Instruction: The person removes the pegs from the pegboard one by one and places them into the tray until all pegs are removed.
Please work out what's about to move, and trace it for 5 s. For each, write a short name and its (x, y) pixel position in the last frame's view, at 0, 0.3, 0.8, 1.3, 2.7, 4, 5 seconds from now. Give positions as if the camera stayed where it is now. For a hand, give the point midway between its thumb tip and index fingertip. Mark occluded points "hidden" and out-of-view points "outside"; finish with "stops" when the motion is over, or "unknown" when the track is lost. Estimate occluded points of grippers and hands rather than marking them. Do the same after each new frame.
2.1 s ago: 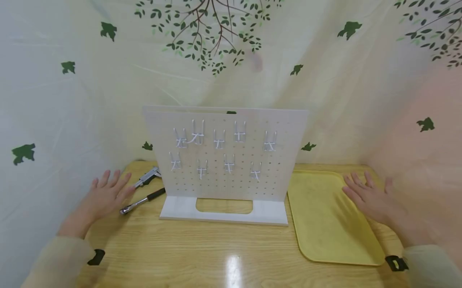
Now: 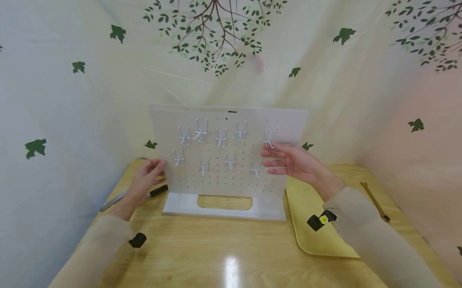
short white peg hook: (269, 139) (269, 139) (270, 140) (270, 141) (304, 142) (300, 177) (298, 181)
right hand: (267, 147) (268, 146) (267, 145) (268, 145) (300, 147) (298, 179) (301, 182)

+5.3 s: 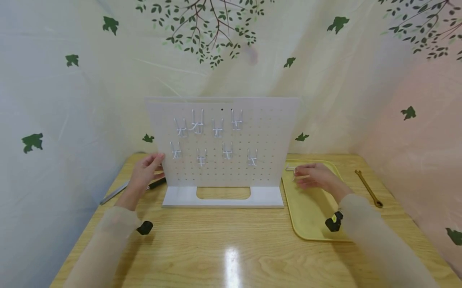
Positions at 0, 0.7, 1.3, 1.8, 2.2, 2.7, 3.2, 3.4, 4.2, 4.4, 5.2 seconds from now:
short white peg hook: (237, 121) (237, 121) (237, 121) (237, 121) (237, 120) (236, 120) (242, 116) (256, 118) (307, 146) (311, 151) (315, 168)
right hand: (297, 169) (272, 147) (243, 131) (234, 126) (233, 126) (232, 125) (239, 125) (253, 128) (304, 152) (309, 158) (313, 173)

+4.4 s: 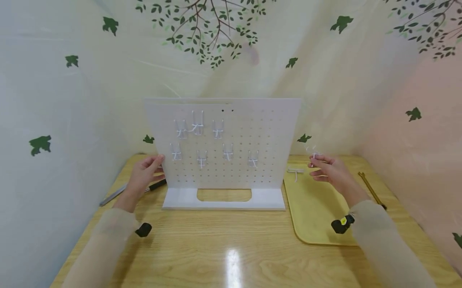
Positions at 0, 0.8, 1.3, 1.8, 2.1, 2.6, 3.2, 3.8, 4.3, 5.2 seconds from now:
short white peg hook: (313, 154) (317, 170) (315, 172) stops
right hand: (311, 160) (316, 175) (315, 175) (316, 176) (315, 176) (315, 170) (291, 161) (257, 146) (229, 138) (214, 136)

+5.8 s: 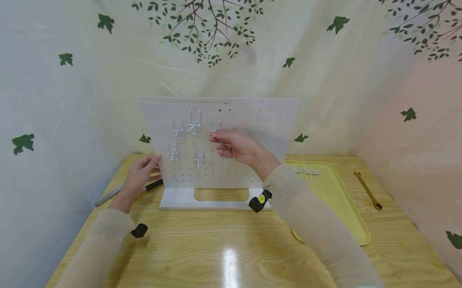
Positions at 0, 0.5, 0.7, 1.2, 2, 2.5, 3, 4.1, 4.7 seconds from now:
short white peg hook: (215, 130) (215, 129) (218, 129) (234, 129) (269, 131) (301, 135) (329, 148) (327, 173) (328, 173)
right hand: (211, 135) (212, 135) (214, 137) (231, 140) (266, 143) (296, 145) (324, 155) (325, 178) (324, 178)

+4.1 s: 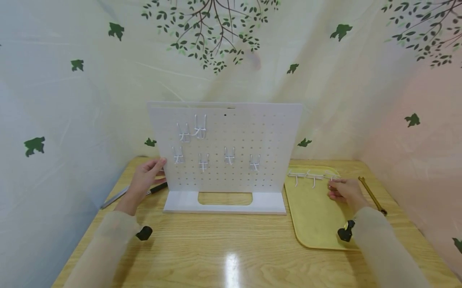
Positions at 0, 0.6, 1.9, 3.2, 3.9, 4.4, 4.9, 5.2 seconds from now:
right hand: (329, 183) (327, 183) (323, 167) (223, 136) (193, 134) (192, 132) stops

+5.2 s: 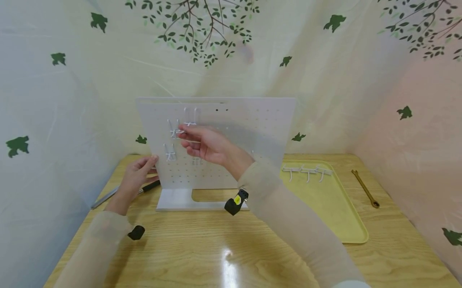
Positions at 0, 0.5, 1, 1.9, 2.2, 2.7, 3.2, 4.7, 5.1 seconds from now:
long white peg hook: (189, 124) (210, 128) (257, 134) (307, 173) (305, 181) (299, 186) (298, 187) stops
right hand: (181, 128) (205, 137) (251, 143) (303, 179) (302, 188) (299, 192) (298, 195) (291, 177) (268, 158)

